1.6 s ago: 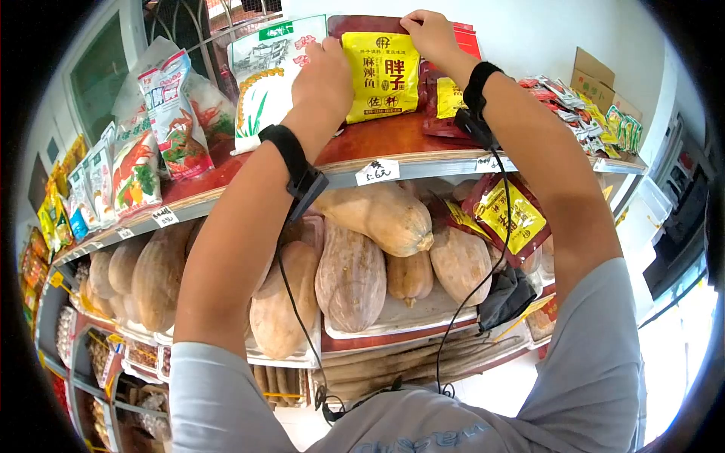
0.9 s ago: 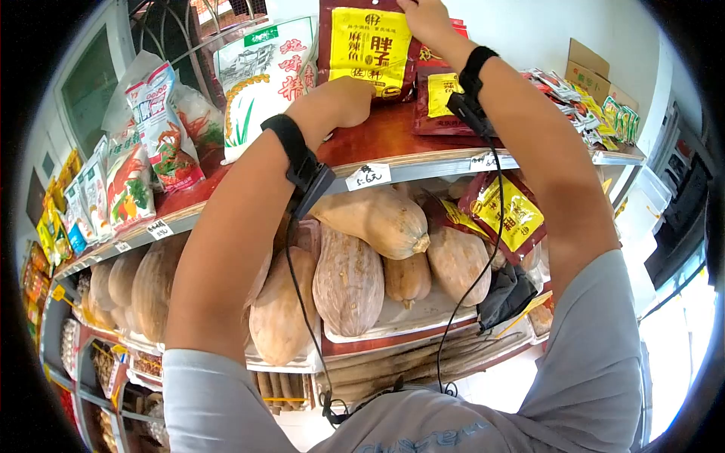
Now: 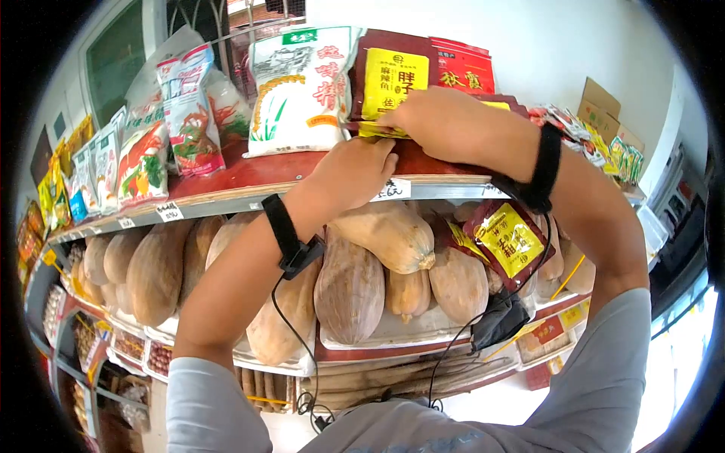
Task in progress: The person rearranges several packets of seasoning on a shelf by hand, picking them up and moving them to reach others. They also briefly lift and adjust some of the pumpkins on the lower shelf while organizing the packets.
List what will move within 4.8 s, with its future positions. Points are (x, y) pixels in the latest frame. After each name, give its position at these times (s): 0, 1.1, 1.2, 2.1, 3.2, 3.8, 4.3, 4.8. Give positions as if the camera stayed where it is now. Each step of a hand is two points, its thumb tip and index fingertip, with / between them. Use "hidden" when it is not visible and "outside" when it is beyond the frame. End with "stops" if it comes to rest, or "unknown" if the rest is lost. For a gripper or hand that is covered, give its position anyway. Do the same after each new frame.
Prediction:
maroon seasoning packet with yellow label: (383, 128) (415, 113) (415, 108) (407, 120) (400, 129) (411, 102) (408, 94) (406, 91)
left hand: (389, 160)/(383, 153) (395, 166)/(382, 165) (395, 166)/(382, 165) (497, 168)/(468, 146) (350, 128)/(363, 124) (385, 106)/(368, 98) (404, 128)/(415, 129) (405, 124)/(415, 116)
right hand: (415, 125)/(388, 119) (424, 77)/(401, 80) (423, 72)/(398, 74) (441, 92)/(413, 91) (443, 131)/(418, 119) (438, 78)/(419, 67) (424, 64)/(422, 48) (430, 54)/(426, 42)

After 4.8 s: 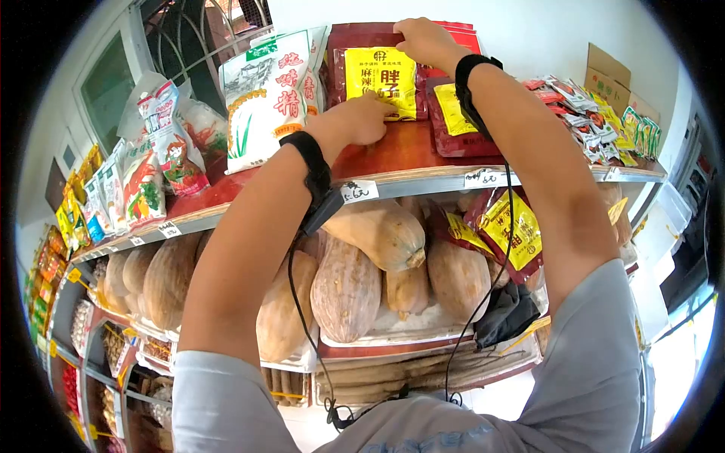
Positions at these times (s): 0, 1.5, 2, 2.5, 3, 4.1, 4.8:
maroon seasoning packet with yellow label: (381, 82) (354, 80) (354, 79) (357, 90) stops
maroon seasoning packet with yellow label: (459, 110) (459, 110) (459, 110) (476, 109) (475, 104) (296, 87) (333, 168)
left hand: (378, 117)/(392, 107) (379, 129)/(376, 111) (373, 123)/(370, 111) (374, 126)/(373, 118) (373, 123)/(371, 118) (378, 172)/(374, 143) (349, 156)/(345, 140)
right hand: (399, 39)/(394, 27) (404, 40)/(403, 37) (389, 63)/(388, 64) (468, 104)/(478, 73) (478, 63)/(480, 52) (380, 13)/(399, 8) (431, 142)/(437, 107)

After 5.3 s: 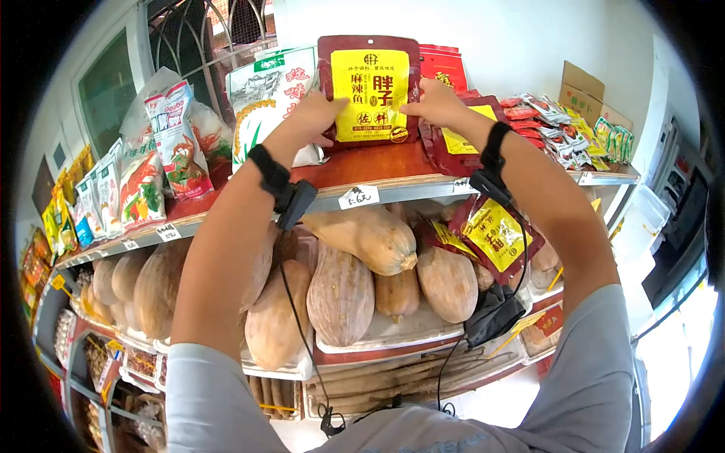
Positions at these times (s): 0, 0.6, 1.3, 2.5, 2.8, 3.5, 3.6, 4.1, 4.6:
maroon seasoning packet with yellow label: (370, 94) (383, 93) (387, 84) (387, 84) hidden hidden hidden hidden hidden
maroon seasoning packet with yellow label: (468, 131) (468, 131) (473, 133) (385, 117) (371, 103) (366, 97) stops
maroon seasoning packet with yellow label: hidden hidden hidden (455, 140) (455, 140) (455, 140) (463, 134) (463, 141) (429, 92)
left hand: (349, 97)/(328, 100) (371, 136)/(375, 138) (374, 147)/(374, 145) (349, 167)/(348, 150) (354, 145)/(363, 136) (357, 138)/(365, 135) (358, 146)/(365, 143) (387, 176)/(391, 164) (434, 172)/(436, 144)
right hand: (399, 111)/(411, 93) (405, 104)/(417, 95) (471, 116)/(475, 97) (404, 84)/(436, 85) (387, 66)/(412, 67) (428, 91)/(431, 73) (443, 112)/(450, 95) (459, 113)/(466, 106) (439, 16)/(447, 12)

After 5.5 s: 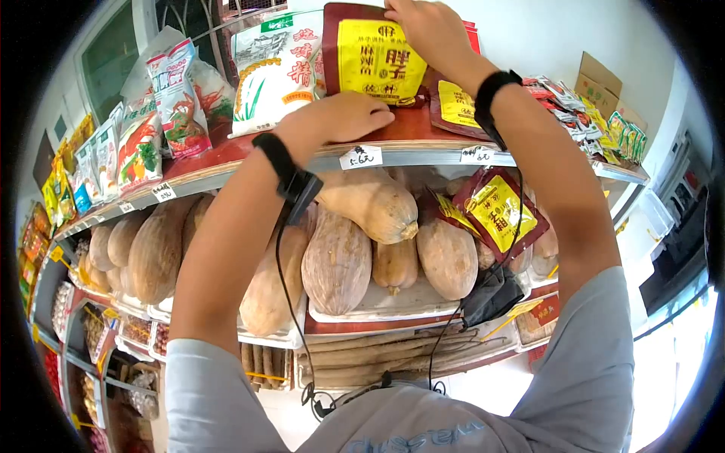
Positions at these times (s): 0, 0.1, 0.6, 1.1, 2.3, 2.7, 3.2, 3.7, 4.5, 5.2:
maroon seasoning packet with yellow label: (462, 106) (462, 106) (472, 109) (470, 96) (423, 114) (417, 109) (390, 76) (381, 70) stops
left hand: (382, 115)/(383, 107) (378, 103)/(381, 96) (374, 95)/(384, 81) (376, 89)/(385, 73) (358, 169)/(347, 125) (360, 129)/(353, 117) (355, 91)/(322, 101) (379, 118)/(373, 108) (384, 105)/(393, 98) (390, 107)/(391, 104)
right hand: (395, 15)/(399, 8) (401, 7)/outside (473, 86)/(480, 75) (483, 60)/(485, 53) (475, 79)/(480, 73) (464, 118)/(486, 83) (437, 81)/(454, 91) (416, 67)/(427, 74) (445, 112)/(452, 106) (526, 234)/(528, 229)

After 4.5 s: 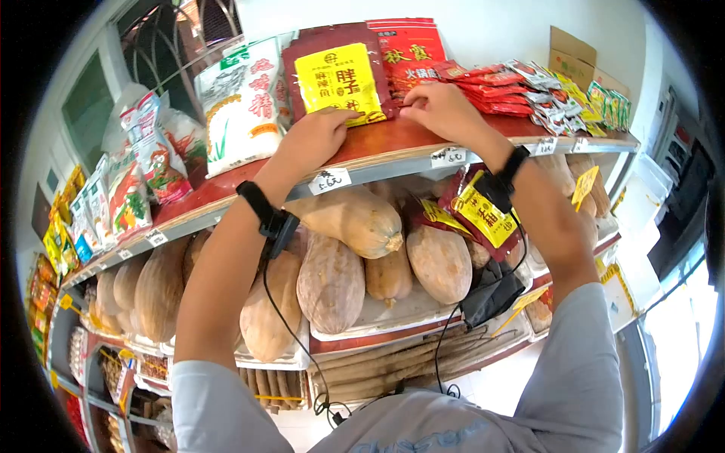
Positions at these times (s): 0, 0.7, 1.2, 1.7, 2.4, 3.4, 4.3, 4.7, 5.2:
maroon seasoning packet with yellow label: (485, 207) (490, 208) (533, 221) (453, 115) (340, 109) (353, 139) (341, 91) (337, 98) (337, 98)
left hand: (345, 123)/(354, 114) (350, 125)/(351, 121) (343, 122)/(344, 120) (433, 181)/(428, 152) (324, 135)/(317, 133) (307, 141)/(310, 131) (343, 131)/(340, 113) (359, 179)/(360, 151) (360, 215)/(368, 197)
right hand: (407, 118)/(415, 110) (517, 225)/(520, 220) (577, 218)/(581, 200) (479, 45)/(477, 30) (342, 76)/(332, 60) (398, 133)/(392, 125) (419, 73)/(411, 62) (481, 197)/(480, 193) (455, 204)/(464, 184)

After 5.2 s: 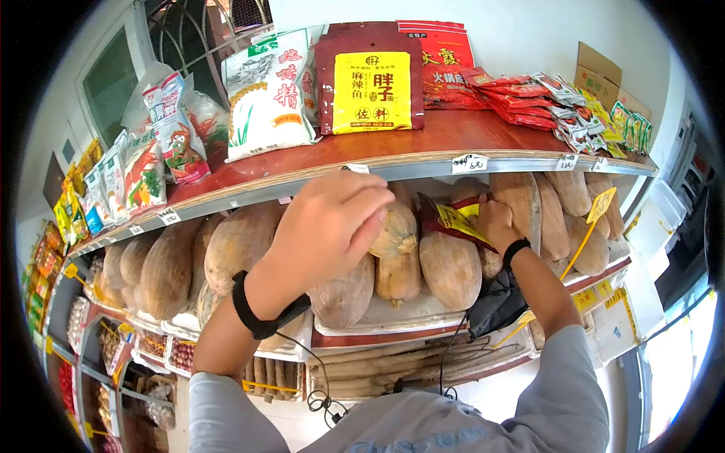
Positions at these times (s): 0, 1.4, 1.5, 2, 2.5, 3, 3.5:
maroon seasoning packet with yellow label: (461, 221) (437, 277) (426, 243) (402, 177) (393, 48) (372, 91) (369, 72)
left hand: (378, 213)/(387, 195) (420, 312)/(412, 272) (388, 271)/(388, 252) (347, 234)/(345, 205) (336, 94)/(317, 91) (338, 99)/(336, 113) (348, 90)/(338, 61)
right hand: (471, 212)/(482, 192) (480, 229)/(483, 209) (484, 190)/(513, 143) (416, 230)/(427, 192) (418, 54)/(415, 40) (395, 98)/(398, 76) (387, 73)/(419, 49)

